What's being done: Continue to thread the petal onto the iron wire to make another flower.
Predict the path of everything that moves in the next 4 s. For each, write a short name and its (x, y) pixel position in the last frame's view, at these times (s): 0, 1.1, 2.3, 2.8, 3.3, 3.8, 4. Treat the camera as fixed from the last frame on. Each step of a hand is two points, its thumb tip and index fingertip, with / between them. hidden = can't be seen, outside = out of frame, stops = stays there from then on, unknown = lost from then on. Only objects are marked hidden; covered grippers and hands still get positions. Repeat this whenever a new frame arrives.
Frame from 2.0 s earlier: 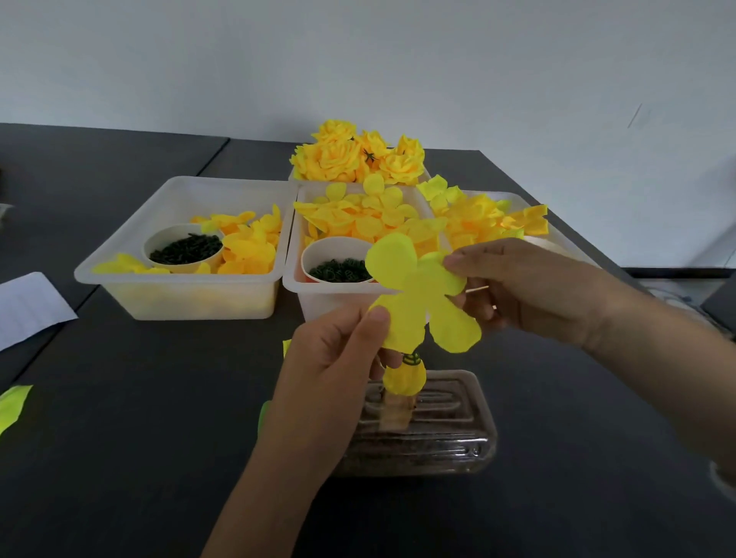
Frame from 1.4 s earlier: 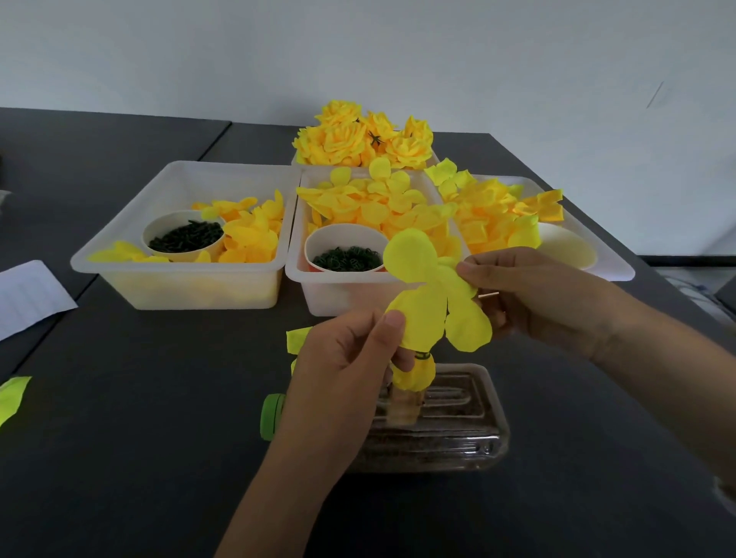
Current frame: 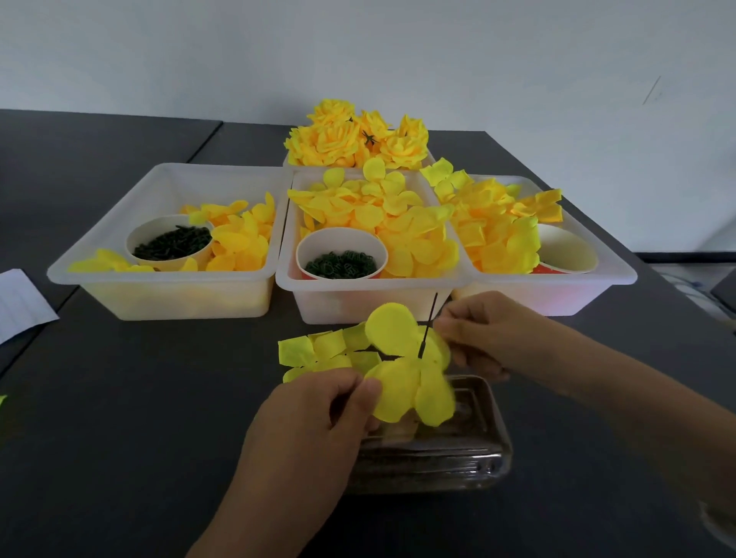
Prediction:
yellow four-lobed rounded petal layer: (414, 361) (413, 393) stops
yellow four-lobed rounded petal layer: (506, 244) (477, 164) (449, 309) (440, 327) (426, 364) (432, 380) (432, 380)
left hand: (380, 376)/(371, 427) (312, 308)/(339, 319) (383, 296)/(395, 355) (371, 296)/(389, 340) (372, 343)/(372, 387) (354, 327)/(361, 382) (327, 330)/(345, 374)
right hand: (430, 320)/(448, 349) (494, 108)/(498, 137) (438, 237)/(413, 269) (479, 298)/(483, 349) (451, 354)/(483, 398) (523, 241)/(522, 258) (541, 261)/(509, 252)

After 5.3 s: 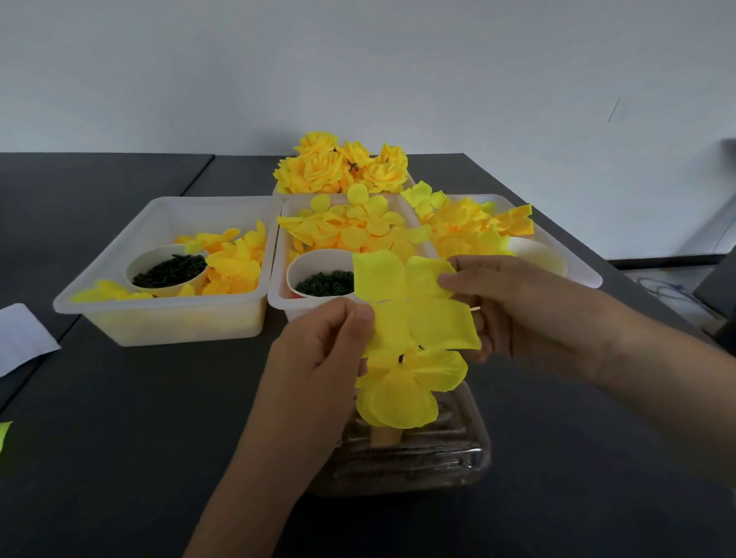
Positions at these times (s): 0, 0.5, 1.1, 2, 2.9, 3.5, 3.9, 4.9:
yellow four-lobed pointed petal layer: (409, 301) (409, 313) (405, 312) (406, 331) (403, 369) stops
left hand: (371, 290)/(363, 347) (370, 317)/(360, 360) (373, 321)/(367, 374) (379, 331)/(358, 381) (379, 374)/(360, 419) (311, 324)/(342, 378) (315, 292)/(325, 351) (341, 313)/(362, 348)
right hand: (440, 279)/(424, 292) (430, 261)/(439, 305) (422, 265)/(441, 302) (423, 283)/(447, 318) (417, 338)/(443, 364) (491, 230)/(488, 249) (486, 261)/(482, 240) (505, 177)/(506, 179)

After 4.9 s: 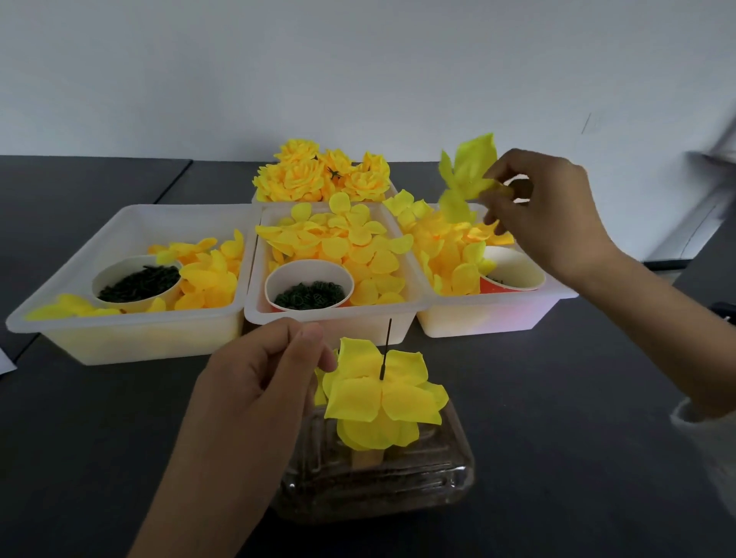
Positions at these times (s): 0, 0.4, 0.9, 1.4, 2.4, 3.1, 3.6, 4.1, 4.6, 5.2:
yellow four-lobed pointed petal layer: (466, 181) (396, 350) (398, 333) (391, 328) (387, 351) hidden hidden hidden hidden (434, 414)
left hand: (315, 337)/(339, 371) (313, 320)/(371, 357) (358, 362)/(373, 347) (314, 344)/(330, 355) (330, 327)/(335, 313) unknown
right hand: (485, 190)/(486, 192) (426, 308)/(434, 309) (429, 286)/(421, 264) (428, 290)/(454, 332) (432, 336)/(447, 387) unknown

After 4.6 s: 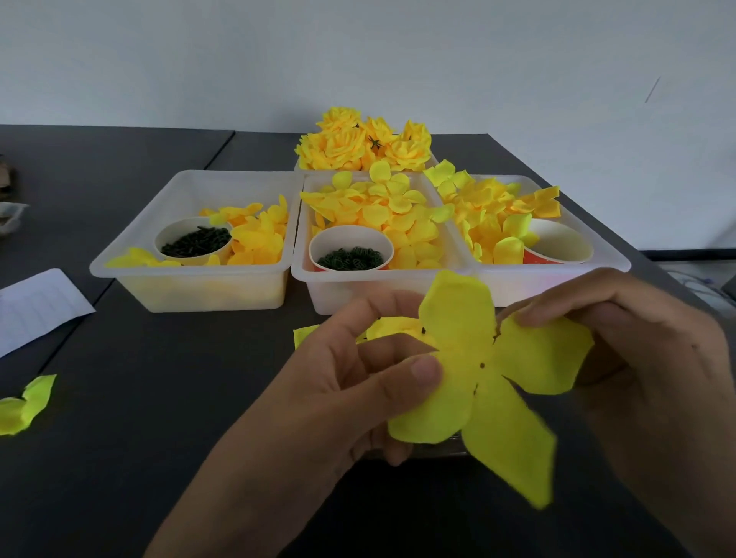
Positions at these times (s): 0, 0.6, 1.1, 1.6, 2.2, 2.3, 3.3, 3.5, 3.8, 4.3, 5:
yellow four-lobed pointed petal layer: hidden (488, 345) (474, 344) (452, 298) (428, 291) (431, 291) (432, 298) (433, 313) (437, 292) (436, 278) (435, 280)

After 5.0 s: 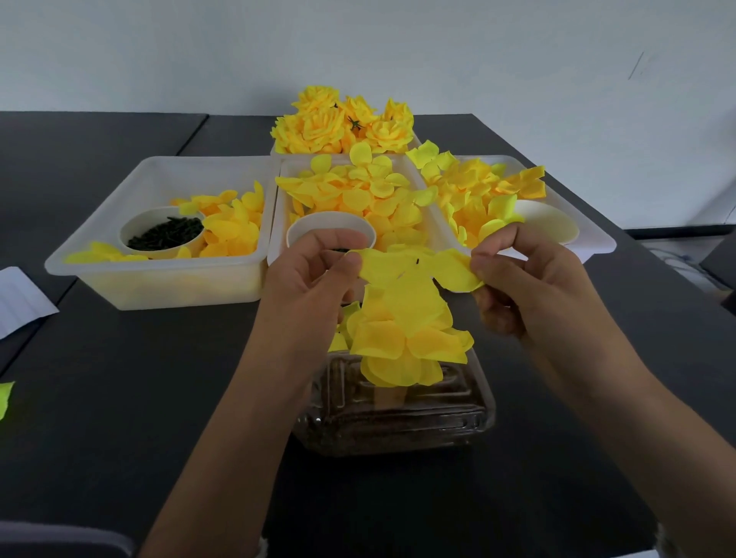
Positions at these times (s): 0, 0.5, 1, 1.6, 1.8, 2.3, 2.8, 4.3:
yellow four-lobed pointed petal layer: (416, 268) (408, 318) (407, 327) stops
left hand: (353, 252)/(371, 242) (356, 299)/(368, 285) (352, 307)/(360, 296) (360, 376)/(374, 399) (368, 370)/(376, 394) (372, 370)/(377, 395) (362, 364)/(369, 386) (321, 322)/(341, 313)
right hand: (469, 257)/(476, 264) (453, 313)/(458, 318) (447, 333)/(452, 334) (400, 420)/(371, 434) (410, 399)/(380, 416) (399, 381)/(393, 416) (417, 383)/(429, 422) (451, 302)/(445, 297)

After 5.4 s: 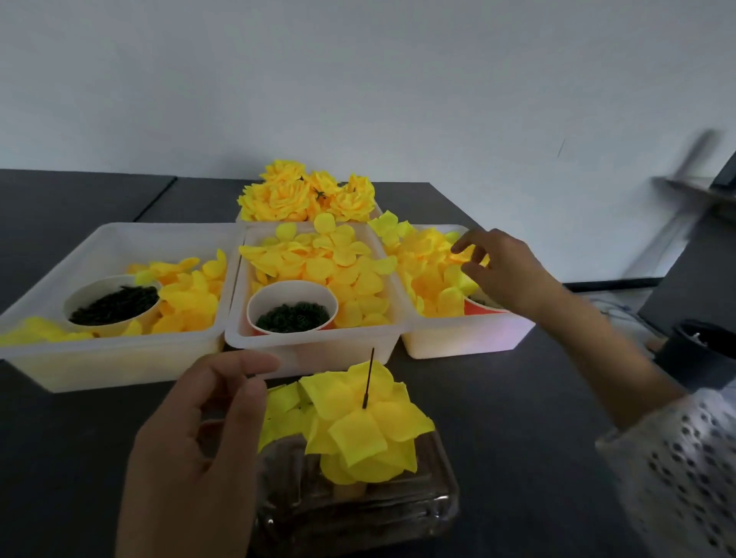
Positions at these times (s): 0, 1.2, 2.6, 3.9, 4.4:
yellow four-lobed pointed petal layer: hidden (349, 405) (372, 366) (374, 353) (370, 392)
left hand: (289, 369)/(290, 373) (351, 416)/(391, 393) (330, 353)/(318, 409) (321, 343)/(316, 396) (322, 374)/(308, 426)
right hand: (459, 261)/(453, 250) (357, 495)/(359, 442) (414, 316)/(419, 361) (412, 303)/(427, 347) (406, 343)/(425, 384)

